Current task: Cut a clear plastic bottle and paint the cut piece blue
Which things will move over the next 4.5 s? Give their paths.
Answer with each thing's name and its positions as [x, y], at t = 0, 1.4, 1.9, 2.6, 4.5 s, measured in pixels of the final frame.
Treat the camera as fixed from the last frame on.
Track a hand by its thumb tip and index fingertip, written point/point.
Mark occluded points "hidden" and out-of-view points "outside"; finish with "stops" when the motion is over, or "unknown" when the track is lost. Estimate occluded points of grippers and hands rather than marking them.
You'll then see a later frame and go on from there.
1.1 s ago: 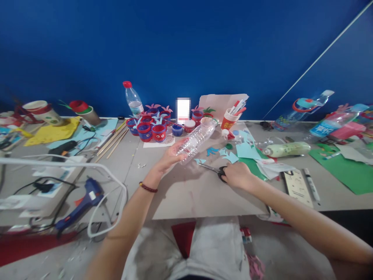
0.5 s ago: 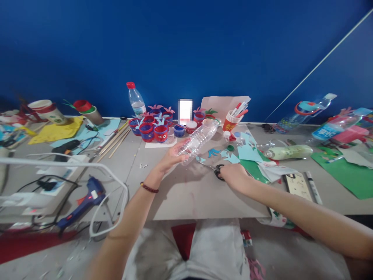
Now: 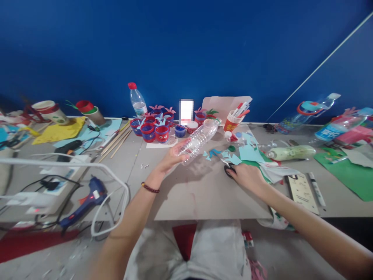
clear plastic bottle top section: [207, 132] [227, 109] [218, 109] [218, 109] [253, 133]

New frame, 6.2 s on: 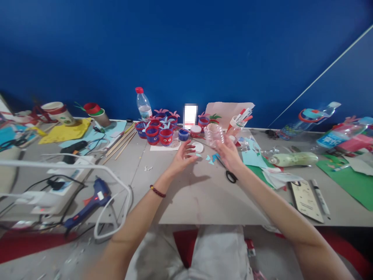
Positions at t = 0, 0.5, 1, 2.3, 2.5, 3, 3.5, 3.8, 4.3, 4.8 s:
clear plastic bottle top section: [216, 135] [219, 127] [218, 125] [235, 130] stops
clear plastic bottle bottom section: [190, 152] [191, 154] [191, 152] [187, 152] [187, 150] [182, 148] [181, 147] [181, 147] [181, 146] [186, 151]
red paintbrush: hidden hidden hidden hidden hidden hidden hidden [194, 133] [201, 125] [200, 117]
left hand: [198, 157]/[192, 141] [199, 158]/[192, 142] [197, 156]/[192, 144] [193, 155]/[185, 147] [192, 154]/[182, 145] [188, 153]/[177, 144] [188, 152]/[176, 144] [186, 151]/[176, 144] [187, 151]/[177, 144] [187, 146]/[186, 147]
right hand: [212, 146]/[212, 138] [218, 128]/[221, 117] [217, 126]/[222, 113] [201, 158]/[201, 157] [204, 151]/[203, 150] [194, 131]/[192, 130] [191, 134]/[191, 134] [196, 133]/[194, 134] [213, 128]/[210, 130] [204, 123]/[203, 123]

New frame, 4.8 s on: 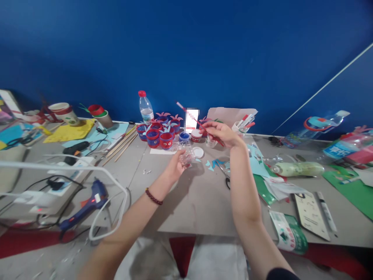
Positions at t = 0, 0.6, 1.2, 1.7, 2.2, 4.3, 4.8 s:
clear plastic bottle bottom section: [186, 156] [183, 144] [179, 142] [184, 153] [184, 152] hidden hidden
red paintbrush: [201, 122] [227, 112] [225, 122] [205, 125] [198, 130] [200, 125] [201, 126]
left hand: [187, 151]/[186, 152] [188, 144]/[182, 140] [182, 140]/[177, 140] [190, 151]/[186, 148] [189, 152]/[187, 149] unknown
right hand: [205, 129]/[203, 128] [216, 118]/[213, 116] [204, 117]/[204, 118] [197, 126]/[192, 128] [192, 133]/[187, 134] [195, 129]/[191, 133] [195, 130]/[191, 133]

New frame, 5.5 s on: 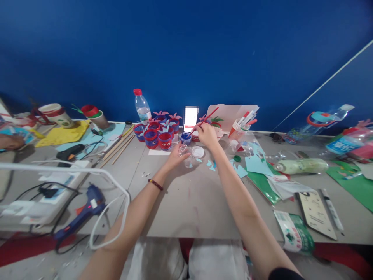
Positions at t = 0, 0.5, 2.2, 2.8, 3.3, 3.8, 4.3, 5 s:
clear plastic bottle bottom section: [185, 151] [185, 151] [185, 152] [186, 153] [192, 161] [186, 161] stops
red paintbrush: [203, 121] [201, 124] [216, 117] [229, 136] [239, 153] [233, 160] stops
left hand: [190, 153]/[185, 141] [192, 154]/[186, 141] [191, 155]/[185, 140] [192, 156]/[189, 148] [193, 154]/[192, 151] [192, 162]/[188, 156] stops
right hand: [197, 127]/[193, 130] [195, 128]/[191, 131] [204, 118]/[202, 124] [228, 128]/[225, 135] [231, 149]/[230, 147] [226, 156]/[225, 157] stops

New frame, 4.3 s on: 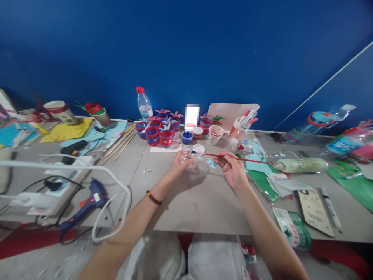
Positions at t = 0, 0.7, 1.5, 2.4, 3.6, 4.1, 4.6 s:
clear plastic bottle bottom section: [187, 158] [187, 156] [187, 157] [184, 154] [184, 151] [186, 152] hidden
red paintbrush: [232, 158] [231, 157] [231, 157] [233, 156] [236, 158] [238, 167] [233, 180]
right hand: [224, 155]/[222, 155] [224, 154]/[224, 155] [226, 154]/[226, 155] [227, 154]/[227, 155] [227, 153]/[225, 154] [223, 159]/[218, 160] [217, 168]/[209, 167]

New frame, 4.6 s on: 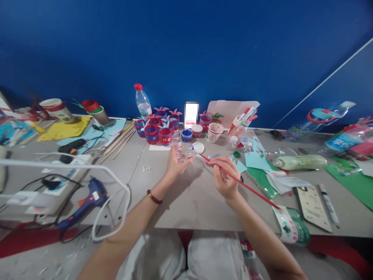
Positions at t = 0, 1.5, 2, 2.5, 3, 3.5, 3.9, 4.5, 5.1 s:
red paintbrush: [233, 177] [235, 172] [230, 183] [221, 192] [224, 184] [230, 181] [231, 181] [221, 193] [220, 194]
right hand: [216, 165]/[209, 165] [221, 162]/[213, 160] [215, 167]/[208, 167] [206, 177]/[198, 173] [211, 171]/[202, 169] [216, 167]/[208, 167] [217, 165]/[210, 164] [208, 175]/[200, 170] [205, 177]/[198, 173]

